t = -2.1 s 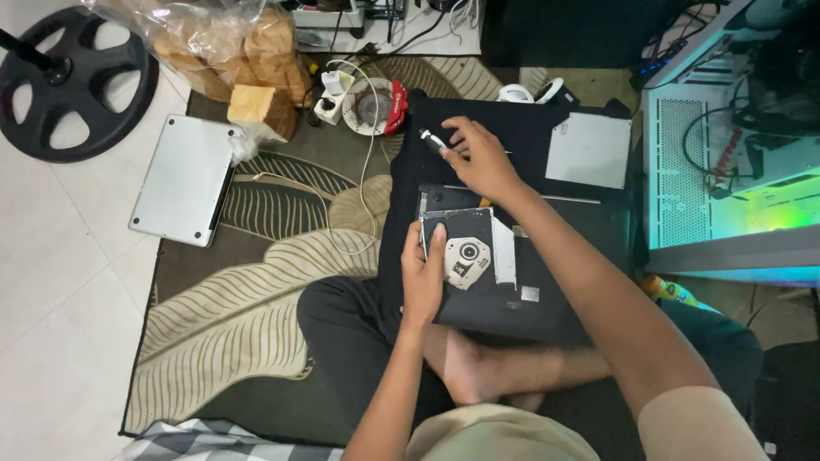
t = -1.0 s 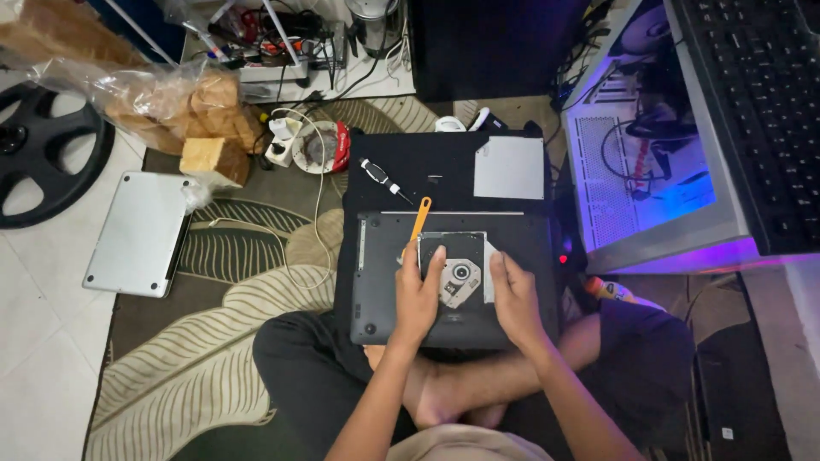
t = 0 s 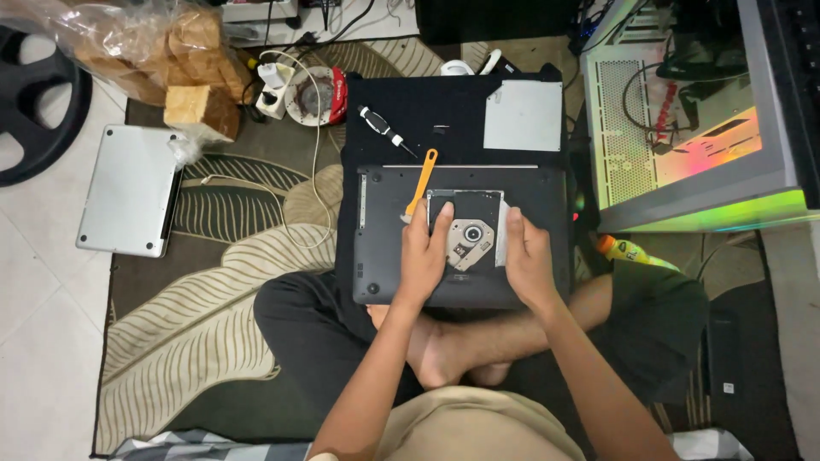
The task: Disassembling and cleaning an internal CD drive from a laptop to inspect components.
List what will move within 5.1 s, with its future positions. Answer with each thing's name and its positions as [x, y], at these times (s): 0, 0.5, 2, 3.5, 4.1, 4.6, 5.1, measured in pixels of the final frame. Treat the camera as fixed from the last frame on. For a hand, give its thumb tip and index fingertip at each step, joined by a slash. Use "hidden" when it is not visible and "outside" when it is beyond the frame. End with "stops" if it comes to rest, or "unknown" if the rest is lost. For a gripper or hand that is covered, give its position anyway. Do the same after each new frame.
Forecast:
left hand: [446, 210]/[442, 228] [445, 210]/[445, 228] [442, 210]/[441, 227] [423, 210]/[443, 206] [431, 208]/[438, 232] [430, 209]/[438, 233] [420, 211]/[436, 224]
right hand: [520, 209]/[514, 255] [519, 205]/[507, 251] [519, 210]/[509, 253] [504, 214]/[505, 255] [515, 215]/[507, 252] [514, 215]/[503, 253] [498, 223]/[503, 231]

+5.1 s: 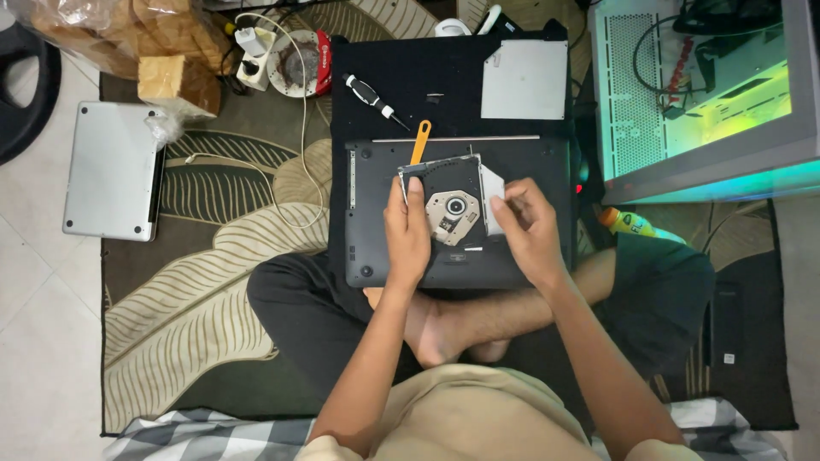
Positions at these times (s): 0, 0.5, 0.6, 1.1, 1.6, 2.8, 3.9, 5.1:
laptop CD drive: [452, 201] [449, 198] [451, 197] [446, 197] [455, 183] [472, 184] [473, 183] [483, 190]
left hand: [412, 187]/[430, 201] [410, 183]/[426, 204] [412, 183]/[426, 204] [403, 182]/[422, 193] [419, 183]/[402, 151] [445, 189]/[436, 169] [446, 193]/[440, 183] [441, 195]/[438, 201]
right hand: [496, 198]/[502, 206] [490, 198]/[504, 212] [489, 199]/[503, 211] [500, 198]/[522, 184] [477, 198]/[496, 198] [543, 183]/[544, 169] [539, 180]/[545, 166] [562, 192]/[562, 185]

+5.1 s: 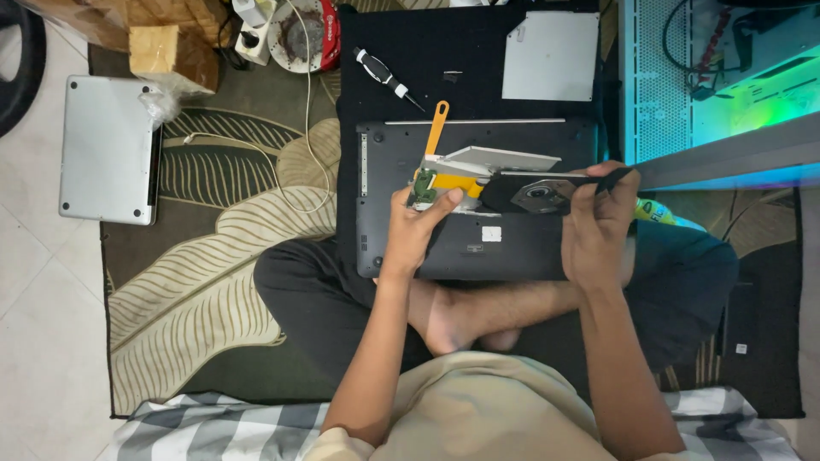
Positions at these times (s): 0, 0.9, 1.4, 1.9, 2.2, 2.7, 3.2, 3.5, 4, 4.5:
laptop CD drive: [507, 183] [508, 184] [505, 179] [508, 163] [509, 163] [512, 163] [511, 165] [510, 163] [509, 184] [498, 209]
left hand: [463, 188]/[458, 194] [465, 188]/[462, 191] [458, 186]/[455, 179] [468, 186]/[458, 165] [465, 182]/[453, 169] [463, 179]/[452, 166] [466, 182]/[453, 169] [462, 180]/[448, 167] [456, 207]/[425, 159] [459, 205]/[441, 160]
right hand: [594, 187]/[593, 179] [590, 185]/[593, 179] [587, 182]/[602, 160] [569, 177]/[581, 153] [571, 186]/[591, 148] [570, 179]/[593, 140] [568, 184]/[594, 142] [573, 183]/[594, 143] [581, 193]/[597, 150] [567, 196]/[580, 151]

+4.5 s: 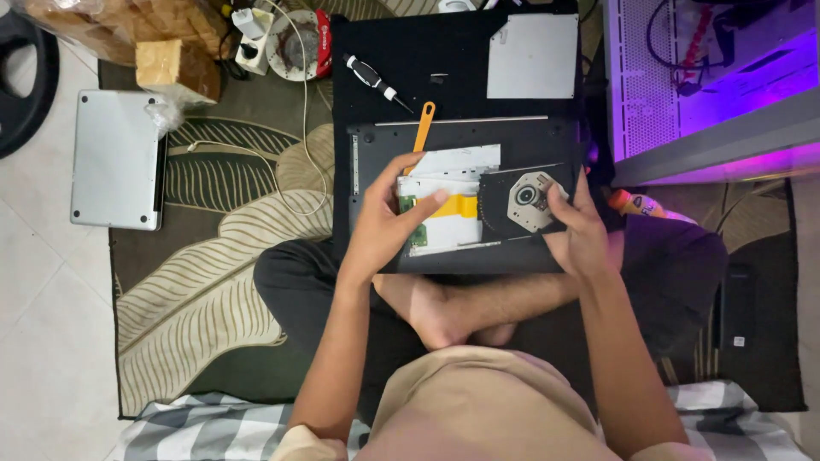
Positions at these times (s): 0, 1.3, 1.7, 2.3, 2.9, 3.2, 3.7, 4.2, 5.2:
laptop CD drive: [483, 201] [485, 195] [474, 191] [459, 186] stops
left hand: [443, 197]/[426, 154] [453, 182]/[432, 158] [443, 182]/[419, 174] [440, 181]/[411, 191] stops
right hand: [550, 187]/[563, 144] [536, 192]/[575, 150] [545, 129]/[539, 141] [486, 156]/[488, 159] [484, 164]/[487, 164] [484, 164]/[483, 166] [486, 164]/[481, 157] [480, 160]/[477, 160] [478, 160]/[476, 159]

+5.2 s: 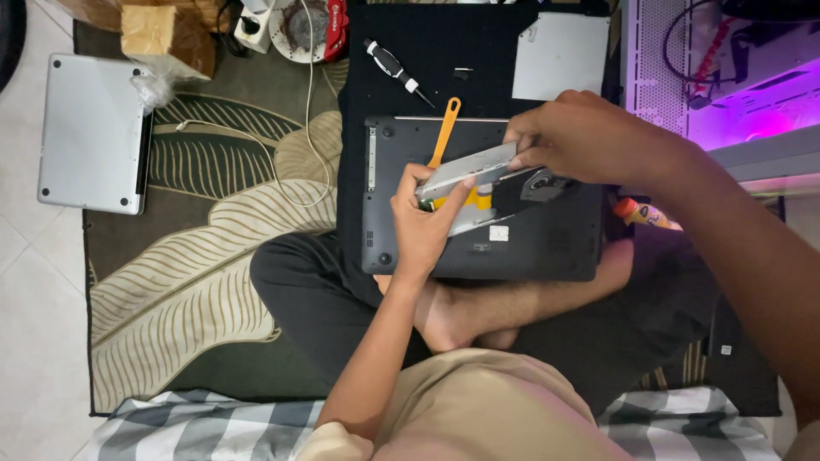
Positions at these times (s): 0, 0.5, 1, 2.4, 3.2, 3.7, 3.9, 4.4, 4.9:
laptop CD drive: [492, 187] [493, 188] [492, 191] [488, 192] [499, 184] [499, 183] [500, 182] [507, 193] [515, 200]
left hand: [474, 180]/[443, 188] [471, 183]/[441, 184] [460, 180]/[441, 187] [471, 182]/[452, 194] [463, 179]/[448, 181] [450, 173]/[449, 166] [455, 173]/[448, 173] [479, 174]/[452, 147] [502, 179]/[495, 152]
right hand: [517, 163]/[513, 162] [523, 165]/[523, 169] [524, 169]/[522, 165] [505, 186]/[499, 174] [506, 166]/[501, 154] [553, 136]/[543, 103] [589, 139]/[592, 114] [602, 175]/[593, 154] [603, 177]/[586, 163]

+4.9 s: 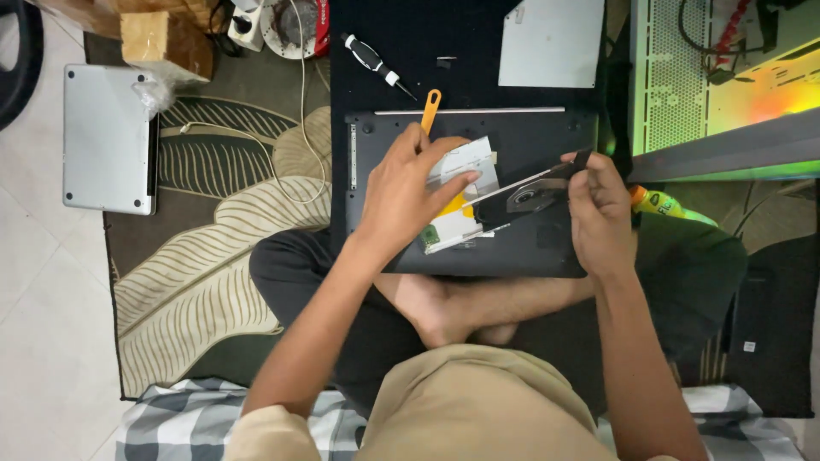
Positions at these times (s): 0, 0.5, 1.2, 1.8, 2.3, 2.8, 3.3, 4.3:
laptop CD drive: [487, 199] [489, 199] [490, 198] [490, 199] [487, 191] [489, 185] [495, 181] [493, 175]
left hand: [471, 177]/[463, 149] [474, 168]/[473, 140] [478, 169]/[480, 139] [481, 166]/[482, 139] [434, 169]/[425, 129] [439, 205]/[419, 150] [435, 195]/[427, 157] [422, 184]/[418, 147]
right hand: [580, 171]/[564, 157] [578, 168]/[563, 154] [577, 168]/[561, 155] [577, 171]/[563, 153] [581, 165]/[573, 141] [589, 168]/[583, 145] [592, 168]/[590, 147] [576, 151]/[589, 130]

